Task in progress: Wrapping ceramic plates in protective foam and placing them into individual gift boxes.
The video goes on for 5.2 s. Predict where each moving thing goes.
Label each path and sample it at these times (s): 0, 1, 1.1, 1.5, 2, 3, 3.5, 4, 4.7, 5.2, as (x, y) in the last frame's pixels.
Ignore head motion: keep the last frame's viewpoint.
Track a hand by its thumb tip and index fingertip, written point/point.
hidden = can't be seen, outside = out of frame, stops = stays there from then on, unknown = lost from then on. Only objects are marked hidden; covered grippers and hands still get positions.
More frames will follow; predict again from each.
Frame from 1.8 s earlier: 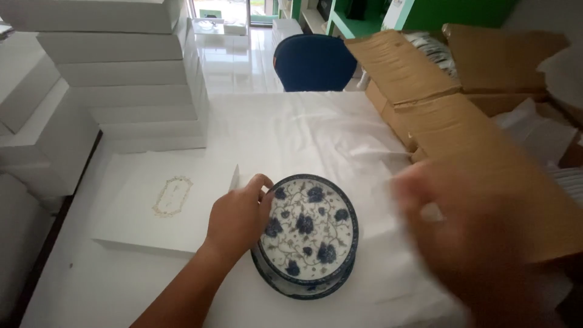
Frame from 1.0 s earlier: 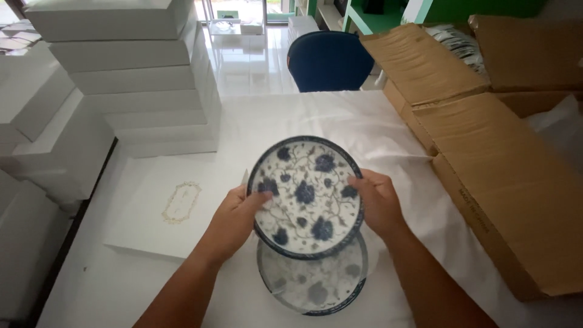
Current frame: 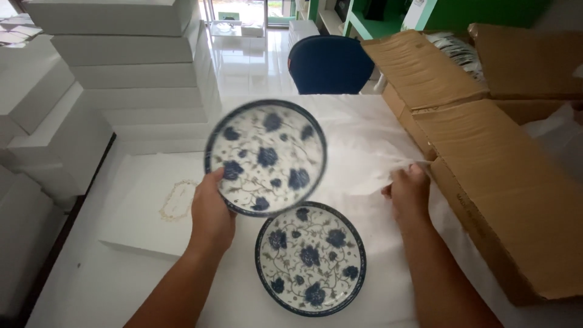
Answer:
blue floral ceramic plate: (266, 158) (278, 160) (280, 159) (285, 161) (282, 169) stops
translucent white foam sheet: (360, 169) (360, 147) (360, 147) (372, 161) (302, 273) (310, 256) (314, 255) (317, 260) stops
left hand: (225, 166)/(239, 169) (267, 180)/(260, 173) (270, 180)/(260, 172) (281, 173)/(276, 173) (266, 191)/(265, 174) (256, 217)/(266, 195) (291, 246)/(297, 213) (302, 307)/(288, 212) (301, 322)/(289, 211) (291, 327)/(287, 212)
right hand: (395, 170)/(400, 165) (360, 181)/(357, 168) (369, 175)/(370, 162) (355, 193)/(356, 186) (337, 231)/(332, 225) (335, 225)/(331, 207) (371, 257)/(369, 253) (388, 296)/(383, 292) (319, 325)/(319, 320) outside

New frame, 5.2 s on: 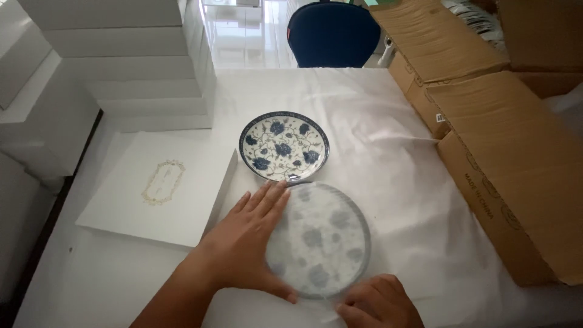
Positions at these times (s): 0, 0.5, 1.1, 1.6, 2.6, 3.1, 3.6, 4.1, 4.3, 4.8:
blue floral ceramic plate: (284, 148) (284, 148) (284, 148) (284, 148) (284, 148) (284, 148) (302, 101) (347, 204) (365, 205) (337, 227)
left hand: (293, 307)/(289, 191) (294, 310)/(287, 188) (258, 205)/(261, 163) (259, 195)/(258, 158) (271, 286)/(274, 288) (274, 284)/(273, 273) (270, 275)/(277, 254) (270, 281)/(273, 261) (263, 272)/(254, 278) (257, 264)/(255, 272)
right hand: (340, 318)/(338, 310) (366, 204)/(369, 193) (355, 191)/(355, 176) (366, 179)/(370, 173) (332, 310)/(344, 307) (327, 144)/(336, 143) (351, 118)/(349, 112) (401, 199)/(395, 195) (419, 206)/(410, 199) (388, 221)/(383, 218)

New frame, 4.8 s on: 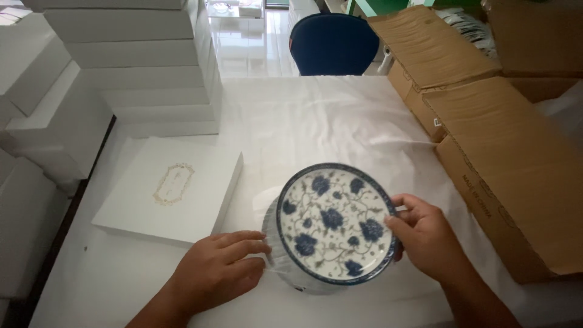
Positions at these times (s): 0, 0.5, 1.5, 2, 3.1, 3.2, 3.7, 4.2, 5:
blue floral ceramic plate: (337, 223) (320, 237) (320, 233) (342, 163) (336, 156) stops
white gift box with gold emblem: (173, 185) (173, 185) (173, 185) (173, 185) (180, 173) (193, 167) (218, 189) (224, 165) (238, 184)
left hand: (261, 260)/(259, 267) (263, 263)/(257, 268) (274, 290)/(278, 255) (252, 239)/(238, 204) (188, 209)/(139, 174) (214, 242)/(169, 172) (199, 214)/(163, 182) (194, 152)/(172, 122) (214, 201)/(163, 166)
right hand: (387, 218)/(381, 216) (368, 226)/(363, 226) (352, 223)/(340, 214) (373, 173)/(371, 164) (217, 243)/(239, 187) (221, 256)/(245, 179) (254, 198)/(278, 141) (246, 172)/(248, 144) (268, 159)/(254, 159)

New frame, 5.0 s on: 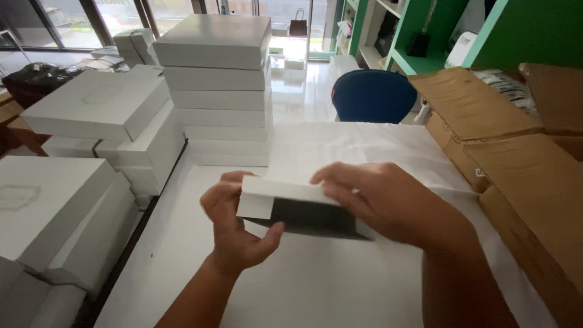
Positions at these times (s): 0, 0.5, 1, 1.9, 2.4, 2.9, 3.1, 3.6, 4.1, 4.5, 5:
white gift box with gold emblem: (302, 208) (307, 205) (288, 182) (298, 175) (297, 188) (315, 198) (311, 202) (312, 252) (323, 262) (320, 267) (289, 225)
left hand: (278, 221)/(244, 187) (272, 213)/(276, 184) (258, 198)/(254, 174) (286, 206)/(276, 188) (254, 203)/(247, 172) (276, 214)/(272, 183) (272, 217)/(268, 185) (214, 264)/(256, 246) (263, 274)/(262, 260) (268, 288)/(268, 268) (259, 263)/(244, 237)
right hand: (329, 190)/(314, 189) (324, 168)/(311, 169) (338, 184)/(362, 186) (319, 170)/(350, 134) (373, 189)/(361, 185) (375, 216)/(383, 210) (358, 251)/(354, 237) (367, 271)/(358, 264) (358, 271)/(365, 273) (354, 277)/(359, 278) (417, 202)/(429, 206)

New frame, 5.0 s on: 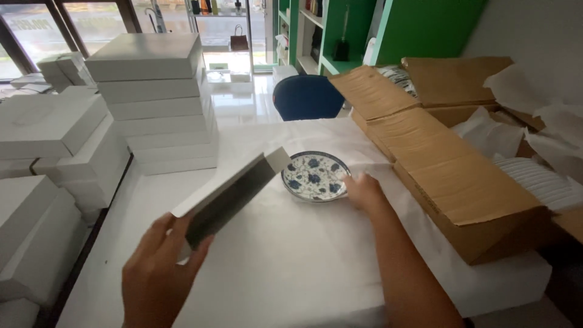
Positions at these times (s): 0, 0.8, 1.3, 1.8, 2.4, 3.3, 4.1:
blue floral ceramic plate: (315, 176) (342, 172) (312, 195) (329, 199) (321, 192) hidden hidden
white gift box with gold emblem: (228, 199) (210, 195) (230, 199) (250, 210) (251, 216) (266, 195) (260, 204)
left hand: (207, 237)/(189, 216) (228, 264)/(226, 228) (277, 279)/(272, 241) (286, 295)/(275, 267) (204, 237)/(202, 220) (222, 203)/(200, 194) (223, 221)/(243, 230)
right hand: (342, 175)/(354, 178) (371, 199)/(373, 184) (337, 222)/(344, 201) (330, 219)/(331, 198) (318, 205)/(308, 187) (303, 193)/(302, 185) (276, 175)/(275, 156)

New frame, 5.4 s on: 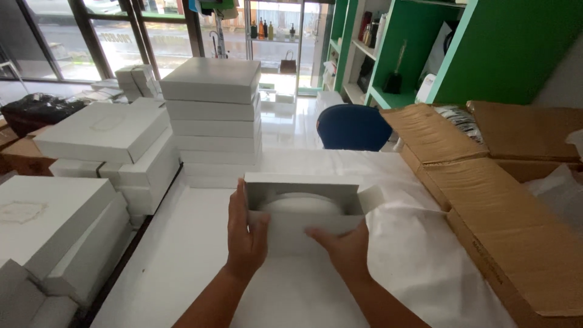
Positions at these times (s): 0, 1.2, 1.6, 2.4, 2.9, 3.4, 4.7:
blue floral ceramic plate: (302, 204) (304, 234) hidden hidden hidden hidden hidden
white gift box with gold emblem: (305, 217) (306, 227) (305, 230) (306, 227) (305, 228) (303, 227) (292, 225)
left hand: (261, 210)/(240, 179) (261, 234)/(259, 227) (258, 230)/(251, 211) (247, 220)/(263, 216) (248, 218)/(261, 212) (255, 225)/(258, 214) (268, 226)/(260, 204)
right hand: (308, 226)/(352, 203) (363, 223)/(361, 215) (361, 228)/(362, 221) (372, 224)/(347, 208) (372, 223)/(344, 207) (372, 222)/(346, 205) (317, 228)/(322, 205)

